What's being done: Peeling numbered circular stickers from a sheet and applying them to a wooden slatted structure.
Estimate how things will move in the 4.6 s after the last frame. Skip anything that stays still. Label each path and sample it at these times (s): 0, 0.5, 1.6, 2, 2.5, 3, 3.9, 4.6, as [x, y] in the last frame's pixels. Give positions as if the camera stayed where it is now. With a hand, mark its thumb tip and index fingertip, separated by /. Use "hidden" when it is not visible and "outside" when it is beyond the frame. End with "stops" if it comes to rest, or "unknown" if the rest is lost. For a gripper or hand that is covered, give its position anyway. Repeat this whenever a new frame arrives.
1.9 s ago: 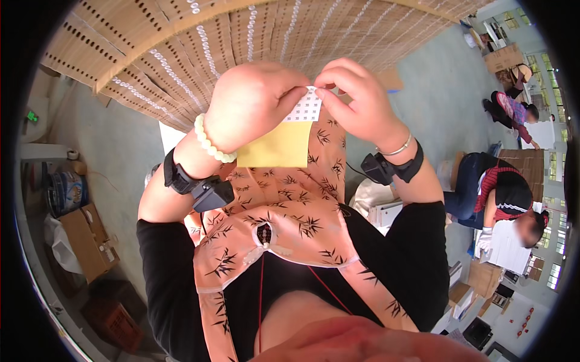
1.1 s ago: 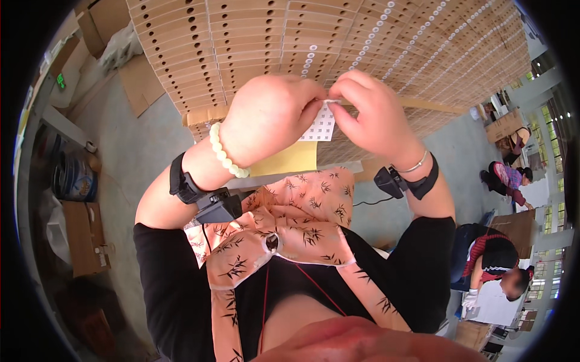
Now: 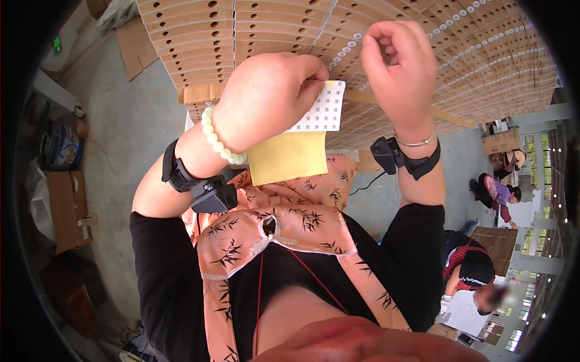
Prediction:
sheet of numbered white stickers with yellow backing: [295, 136] [294, 141] [289, 137] [289, 134] [292, 140] [290, 143] [282, 164] [333, 140]
left hand: [314, 82]/[316, 76] [317, 89]/[322, 83] [312, 88]/[318, 82] [305, 81]/[306, 76] [308, 91]/[309, 84] [308, 96]/[310, 90] [316, 92]/[322, 81] [279, 106]/[284, 89]
right hand: [368, 40]/[371, 34] [369, 38]/[373, 36] [346, 91]/[346, 86] [372, 44]/[380, 41] [372, 32]/[378, 32] [373, 25]/[383, 21] [319, 124]/[321, 91] [383, 140]/[393, 110]

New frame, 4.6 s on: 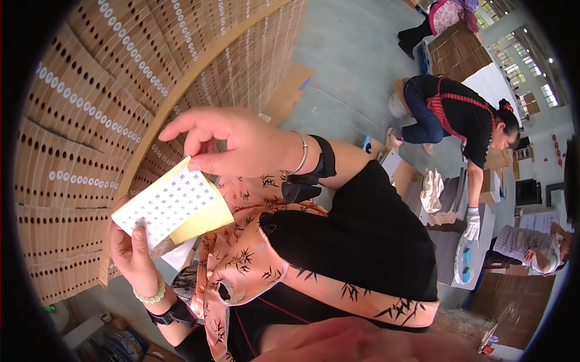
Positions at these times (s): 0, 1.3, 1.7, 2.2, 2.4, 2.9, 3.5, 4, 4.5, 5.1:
sheet of numbered white stickers with yellow backing: [179, 206] [182, 230] [180, 236] [167, 235] [169, 233] [159, 237] [168, 228] [153, 233] [142, 255] [152, 256]
left hand: [138, 226]/[129, 208] [152, 202]/[148, 197] [145, 215]/[141, 210] [131, 223]/[127, 216] [134, 221]/[130, 215] [140, 232]/[133, 229] [151, 228]/[136, 220] [135, 230]/[130, 222] [125, 225]/[119, 218] [136, 230]/[130, 226]
right hand: [194, 167]/[167, 138] [188, 228]/[147, 175] [183, 227]/[141, 184] [190, 183]/[158, 163] [181, 162]/[163, 167] [168, 189]/[149, 182] [164, 201]/[160, 195] [149, 199]/[143, 188] [124, 222]/[110, 223] [126, 222]/[118, 230]

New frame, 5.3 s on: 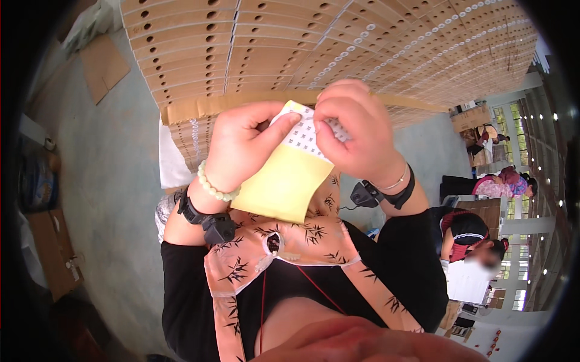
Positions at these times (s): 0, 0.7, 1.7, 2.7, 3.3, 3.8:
sheet of numbered white stickers with yellow backing: [290, 163] [293, 160] [271, 151] [281, 153] [279, 155] [271, 150]
left hand: [296, 119]/[295, 114] [286, 123]/[285, 116] [272, 118]/[270, 108] [268, 112]/[267, 105] [267, 116]/[265, 109] [264, 116]/[264, 104]
right hand: [320, 120]/[321, 114] [382, 28]/[387, 25] [295, 112]/[299, 104] [394, 25]/[397, 21] [402, 18]/[413, 15] [302, 106]/[305, 89]

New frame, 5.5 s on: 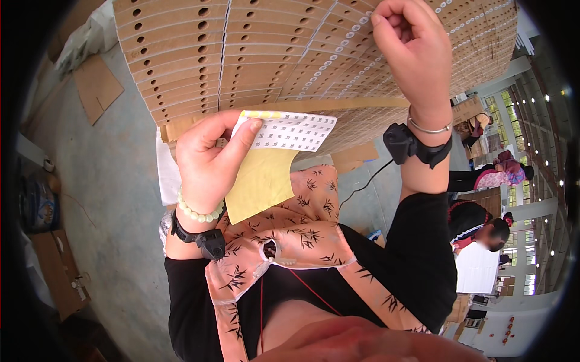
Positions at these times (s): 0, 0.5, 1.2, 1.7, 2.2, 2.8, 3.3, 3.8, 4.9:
sheet of numbered white stickers with yellow backing: [275, 157] [275, 164] [273, 162] [274, 161] [272, 162] [272, 163] [270, 158] [271, 165] [260, 153]
left hand: [255, 125]/[251, 118] [254, 130]/[252, 122] [256, 130]/[253, 122] [256, 130]/[254, 124] [233, 128]/[231, 123] [246, 135]/[248, 127] [270, 136]/[270, 127] [262, 139]/[262, 129] [232, 118]/[232, 118]
right hand: [381, 18]/[383, 19] [381, 13]/[395, 4] [379, 19]/[381, 17] [378, 14]/[390, 14] [310, 141]/[314, 107] [305, 138]/[299, 121] [297, 133]/[300, 124] [295, 134]/[298, 130] [354, 29]/[354, 25]

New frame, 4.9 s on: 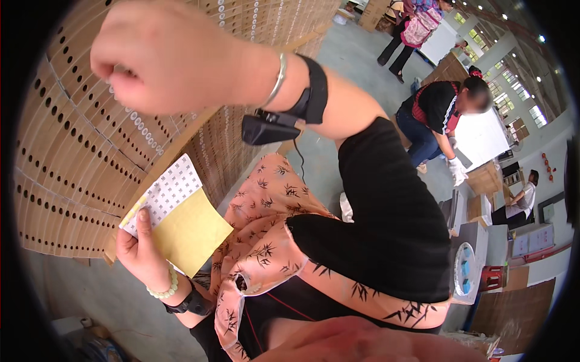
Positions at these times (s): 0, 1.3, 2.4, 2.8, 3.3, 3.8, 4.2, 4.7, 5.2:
sheet of numbered white stickers with yellow backing: [179, 213] [181, 217] [180, 229] [186, 224] [191, 230] [190, 226] [190, 233] [192, 233] [204, 225]
left hand: [138, 211]/[142, 206] [158, 207]/[157, 200] [158, 216]/[155, 207] [162, 215]/[154, 211] [147, 207]/[146, 202] [143, 190]/[146, 188] [140, 193]/[145, 192] [138, 191]/[142, 185] [170, 211]/[169, 207]
right hand: [120, 83]/[116, 81] [119, 41]/[119, 39] [174, 187]/[168, 176] [174, 196]/[174, 188] [170, 192]/[170, 187] [165, 186]/[167, 171] [162, 192]/[166, 179] [164, 195]/[170, 182] [175, 41]/[181, 31]

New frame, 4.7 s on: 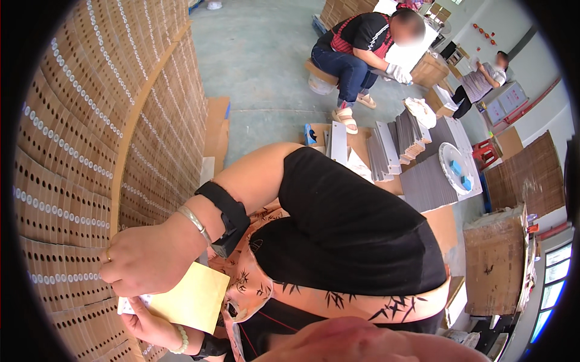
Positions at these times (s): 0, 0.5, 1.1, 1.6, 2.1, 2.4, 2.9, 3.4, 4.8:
sheet of numbered white stickers with yellow backing: [183, 295] [180, 292] [172, 299] [176, 297] [159, 317] [159, 314] [158, 320] [163, 306] [161, 315]
left hand: [126, 296]/[126, 287] [152, 298]/[150, 295] [148, 302]/[145, 297] [153, 300]/[150, 297] [141, 313]/[137, 311] stops
right hand: [139, 293]/[135, 281] [50, 205]/[46, 198] unknown

